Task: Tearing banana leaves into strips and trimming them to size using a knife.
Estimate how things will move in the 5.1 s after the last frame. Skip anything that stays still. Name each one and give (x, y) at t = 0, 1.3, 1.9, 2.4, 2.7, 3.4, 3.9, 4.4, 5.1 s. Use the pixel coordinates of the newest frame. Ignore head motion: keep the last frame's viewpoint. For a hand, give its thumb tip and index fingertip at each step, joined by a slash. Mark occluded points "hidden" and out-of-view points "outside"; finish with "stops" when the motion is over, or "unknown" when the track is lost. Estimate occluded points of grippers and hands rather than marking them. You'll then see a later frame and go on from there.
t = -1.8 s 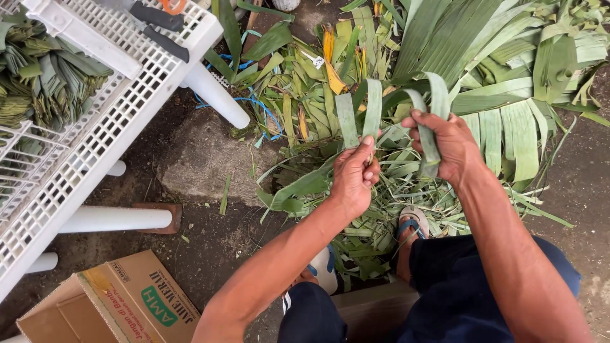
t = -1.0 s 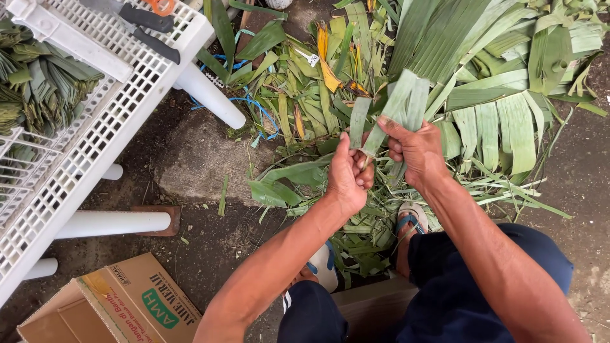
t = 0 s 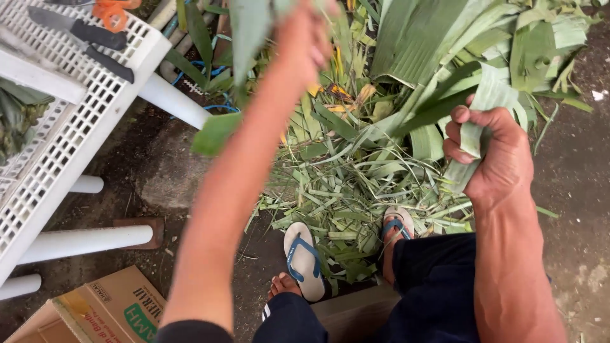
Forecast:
bundle of banana leaf strips: (481, 119) (293, 160) (267, 166) (271, 163) (277, 147) (293, 132) (310, 137) (299, 119) (303, 93)
small black-handled knife: (95, 54) (95, 54) (94, 51) (120, 72) (271, 92) (382, 150) (383, 155) (380, 137) (394, 112)
wide banana leaf piece: (248, 48) (306, 64) stops
left hand: (315, 19)/(330, 25) (284, 112)/(312, 126) (252, 157)/(281, 168) (256, 153)/(285, 160) (243, 115)/(279, 117) (219, 97)/(285, 96) (241, 96)/(303, 103) (252, 102)/(312, 111) (318, 107)/(323, 72)
right hand: (469, 121)/(476, 105) (300, 200)/(314, 226) (110, 65)/(120, 38) (148, 86)/(155, 83) (298, 108)/(285, 107) (342, 193)/(347, 164) (337, 203)/(353, 168) (335, 174)/(345, 166) (399, 139)/(378, 144)

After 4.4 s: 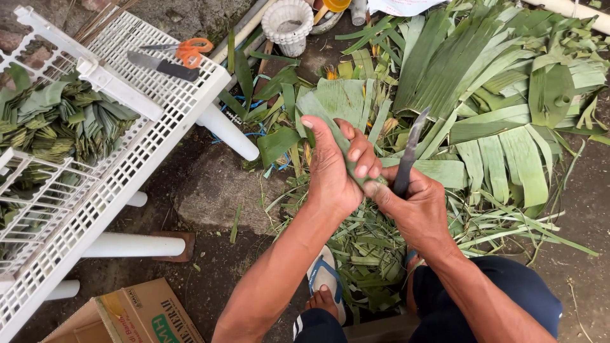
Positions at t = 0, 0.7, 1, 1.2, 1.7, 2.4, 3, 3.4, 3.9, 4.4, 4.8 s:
bundle of banana leaf strips: (338, 138) (343, 117) (339, 114) (338, 114) (347, 126) (344, 128) (340, 126) (345, 126) (345, 127) (339, 125) (335, 125)
small black-handled knife: (409, 155) (423, 131) (423, 153) (434, 172) (464, 144) (444, 149) (440, 137) (444, 130) (442, 128) (433, 130) (452, 141)
left hand: (301, 123)/(350, 131) (356, 128)/(360, 100) (348, 124)/(355, 100) (356, 126)/(360, 100) (368, 135)/(367, 114) (365, 136)/(362, 118) (368, 137)/(360, 116) (372, 139)/(366, 117) (373, 141)/(368, 118) (363, 139)/(358, 116) (357, 138)/(354, 117)
right hand: (368, 186)/(377, 180) (427, 154)/(407, 159) (417, 172)/(399, 175) (435, 176)/(413, 171) (408, 157)/(423, 147) (397, 158)/(407, 153) (395, 159)/(405, 152) (400, 158)/(407, 156) (408, 161)/(411, 161) (404, 158)/(406, 156) (405, 158)/(414, 153)

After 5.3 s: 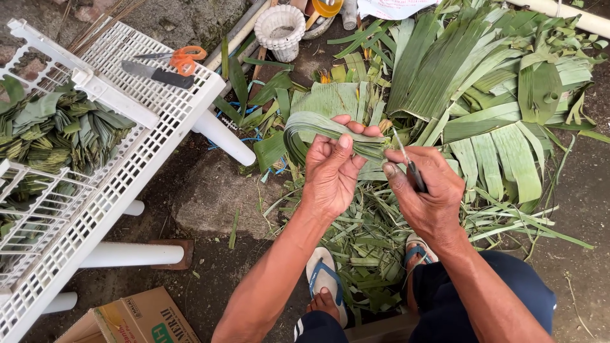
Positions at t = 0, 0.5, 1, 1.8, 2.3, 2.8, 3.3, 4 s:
small black-handled knife: (409, 163) (412, 147) (412, 145) (404, 152) (405, 155) (431, 132) (389, 152) (395, 155)
left hand: (350, 138)/(348, 119) (358, 142)/(353, 125) (362, 143)/(352, 128) (362, 148)/(362, 128) (361, 143)/(363, 126) (338, 132)/(339, 116) (343, 132)/(345, 112) (348, 133)/(352, 115)
right hand: (389, 164)/(390, 153) (389, 159)/(395, 159) (395, 156)/(398, 154) (390, 164)/(398, 158) (395, 161)/(400, 161) (430, 151)/(416, 154) (403, 165)/(387, 171) (396, 173)/(380, 175)

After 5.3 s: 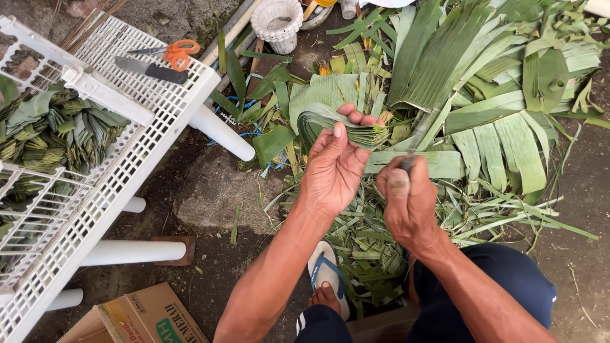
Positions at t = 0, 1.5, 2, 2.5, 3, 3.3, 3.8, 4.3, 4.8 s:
bundle of banana leaf strips: (334, 120) (331, 122) (327, 122) (334, 128) (320, 151) (314, 144) (320, 150) (331, 176) (401, 174)
small black-handled knife: (410, 157) (388, 159) (403, 144) (400, 149) (367, 168) (366, 167) (361, 188) (370, 200) (441, 158)
left hand: (343, 128)/(351, 109) (341, 131)/(352, 112) (346, 140)/(348, 112) (352, 152)/(358, 123) (306, 125)/(320, 122) (299, 130)/(317, 118) (320, 140)/(331, 133) (334, 196)/(342, 189) (363, 204)/(365, 192)
right hand: (396, 172)/(387, 177) (385, 181)/(384, 184) (403, 147)/(387, 170) (380, 164)/(383, 181) (347, 181)/(348, 190) (347, 179)/(349, 189) (344, 198)/(349, 210) (352, 180)/(355, 197) (403, 151)/(437, 160)

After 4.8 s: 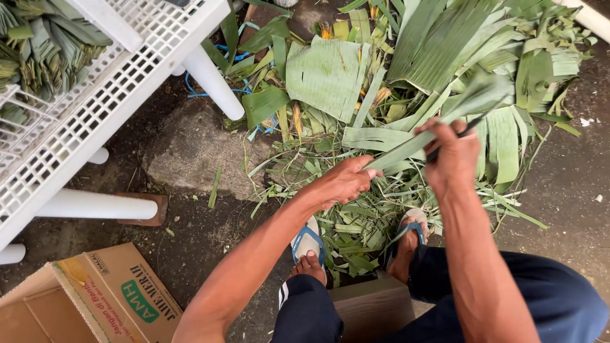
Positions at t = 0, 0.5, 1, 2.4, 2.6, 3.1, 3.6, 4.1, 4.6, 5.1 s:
bundle of banana leaf strips: (415, 145) (370, 99) (372, 111) (454, 120) (446, 118) (452, 110) (443, 120) (445, 121) (450, 120) (441, 121)
small black-handled knife: (462, 131) (471, 170) (406, 174) (455, 148) (456, 140) (462, 131) (459, 131) stops
left hand: (370, 173)/(368, 162) (372, 124)/(384, 119) (372, 133)/(385, 130) (434, 135)/(438, 154) (433, 130)/(433, 153) (438, 122)/(441, 142) (429, 115)/(445, 142) (420, 101)/(452, 142) (428, 110)/(455, 130) (429, 138)/(442, 150)
right hand: (423, 121)/(456, 133) (441, 158)/(437, 167) (406, 181)/(389, 198) (462, 146)/(445, 123) (466, 139)/(449, 113) (471, 131)/(455, 105) (470, 131)/(454, 106) (466, 133)/(447, 125) (468, 133)/(455, 116) (467, 135)/(451, 114)

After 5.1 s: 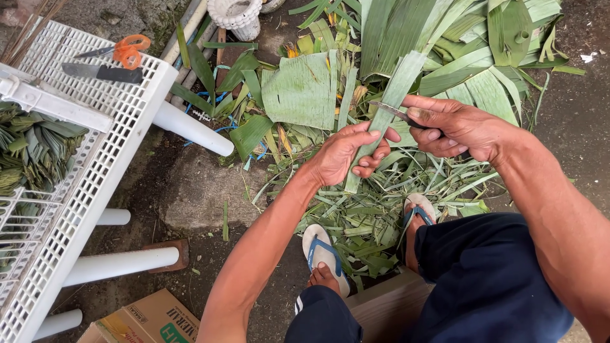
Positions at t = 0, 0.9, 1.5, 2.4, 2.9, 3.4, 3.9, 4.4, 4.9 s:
bundle of banana leaf strips: (384, 114) (384, 114) (385, 114) (384, 102) (357, 178) (349, 195) (319, 207) (355, 179) (349, 154)
small black-handled knife: (404, 116) (404, 118) (405, 118) (394, 121) (392, 122) (398, 137) (397, 152) (402, 119) (353, 117)
left hand: (377, 133)/(395, 141) (379, 132)/(390, 139) (379, 132)/(390, 140) (348, 108)/(385, 143) (370, 137)/(381, 145) (382, 147)/(383, 160) (370, 171)/(368, 181) (342, 110)/(347, 116) (296, 101)/(312, 111)
right hand: (414, 120)/(398, 103) (414, 119)/(400, 108) (413, 119)/(398, 108) (404, 133)/(387, 120) (405, 147)/(374, 115) (397, 147)/(404, 144) (396, 159)/(402, 169) (392, 127)/(389, 136) (334, 138)/(335, 132)

